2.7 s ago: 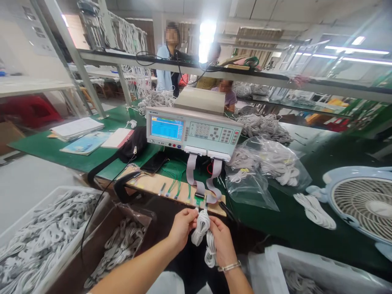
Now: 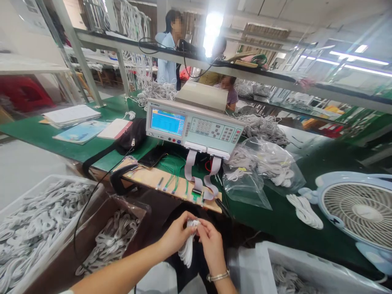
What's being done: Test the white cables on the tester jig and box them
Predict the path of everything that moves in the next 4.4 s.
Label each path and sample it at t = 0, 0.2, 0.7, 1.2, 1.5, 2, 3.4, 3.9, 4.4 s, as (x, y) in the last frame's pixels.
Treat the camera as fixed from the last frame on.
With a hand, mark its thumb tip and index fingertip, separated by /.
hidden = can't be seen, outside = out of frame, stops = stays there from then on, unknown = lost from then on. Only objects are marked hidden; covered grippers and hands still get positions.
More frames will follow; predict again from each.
coiled white cable: (188, 243) (188, 234) (205, 235) (196, 231) (198, 231) (197, 230) hidden hidden hidden
left hand: (196, 227)/(195, 222) (194, 214)/(192, 215) (195, 214)/(193, 217) (196, 206)/(192, 213) (194, 207)/(193, 213) (195, 204)/(195, 210) unknown
right hand: (198, 225)/(197, 219) (197, 223)/(199, 218) (201, 211)/(198, 211) (205, 217)/(203, 213) (207, 218)/(206, 213) (205, 217)/(206, 212) (206, 244)/(204, 236) (293, 284)/(294, 286) outside

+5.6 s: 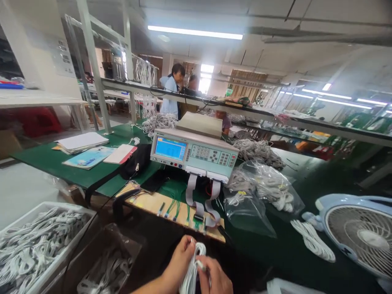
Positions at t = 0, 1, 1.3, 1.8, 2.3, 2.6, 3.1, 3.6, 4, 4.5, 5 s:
coiled white cable: (192, 271) (203, 266) (202, 266) (198, 261) (197, 256) (188, 270) hidden hidden hidden hidden hidden
coiled white cable: hidden (213, 290) (214, 291) (210, 288) (208, 259) (200, 279) (187, 267) (190, 260) (197, 282) (202, 258) (199, 253)
left hand: (196, 241)/(196, 245) (196, 238)/(192, 243) (195, 235)/(190, 241) (196, 232)/(195, 238) (196, 222)/(201, 234) (195, 240)/(201, 242) (192, 281)/(196, 257) (202, 269)/(198, 254) (203, 262)/(199, 259) (197, 242)/(196, 247) (193, 235)/(190, 242)

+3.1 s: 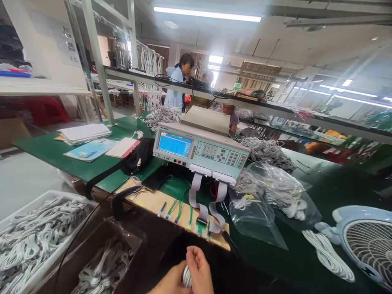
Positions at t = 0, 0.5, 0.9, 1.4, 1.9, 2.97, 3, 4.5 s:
coiled white cable: (187, 278) (191, 270) outside (204, 271) (201, 264) (199, 258) (199, 259) (200, 265)
left hand: (192, 293)/(197, 265) (204, 283)/(199, 264) (205, 276)/(201, 271) (200, 252)/(198, 256) (196, 244)/(191, 250) (199, 230)/(202, 241) (199, 230)/(202, 242) (195, 239)/(199, 247)
right hand: (189, 252)/(189, 250) (206, 261)/(204, 259) (203, 268)/(201, 265) (205, 249)/(202, 251) (205, 243)/(201, 245) (202, 238)/(197, 242) (202, 238)/(197, 241) (205, 246)/(200, 251)

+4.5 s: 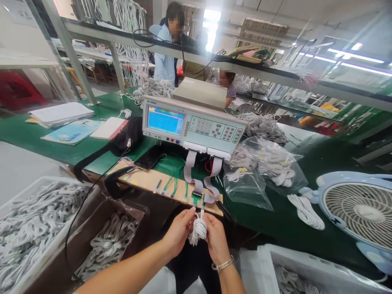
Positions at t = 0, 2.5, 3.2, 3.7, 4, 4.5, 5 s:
coiled white cable: hidden (305, 293) (196, 255) (197, 244) (201, 237) (199, 230) (200, 228)
right hand: (202, 215)/(198, 219) outside (208, 235)/(204, 236) (203, 229)/(198, 226) (203, 216)/(197, 216) stops

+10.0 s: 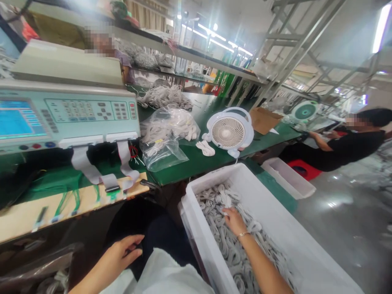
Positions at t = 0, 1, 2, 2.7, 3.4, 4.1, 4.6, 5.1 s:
coiled white cable: hidden (140, 231) (124, 231) (133, 218) (130, 215) (123, 214) (115, 221) outside
coiled white cable: hidden (166, 215) (136, 240) (133, 234) (145, 230) (134, 209) (128, 216) (112, 231)
left hand: (139, 251)/(144, 239) (149, 222)/(147, 204) (115, 210)/(122, 204) (113, 208)/(113, 209) (112, 199)/(112, 207) (104, 192)/(120, 195) (108, 199)/(121, 200) (86, 243)/(82, 252)
right hand: (228, 219)/(221, 212) (161, 226)/(157, 207) (125, 208)/(125, 207) (119, 199)/(122, 198) (124, 203)/(126, 198) (117, 194)/(120, 199) (114, 203)/(124, 212) (95, 237)/(92, 236)

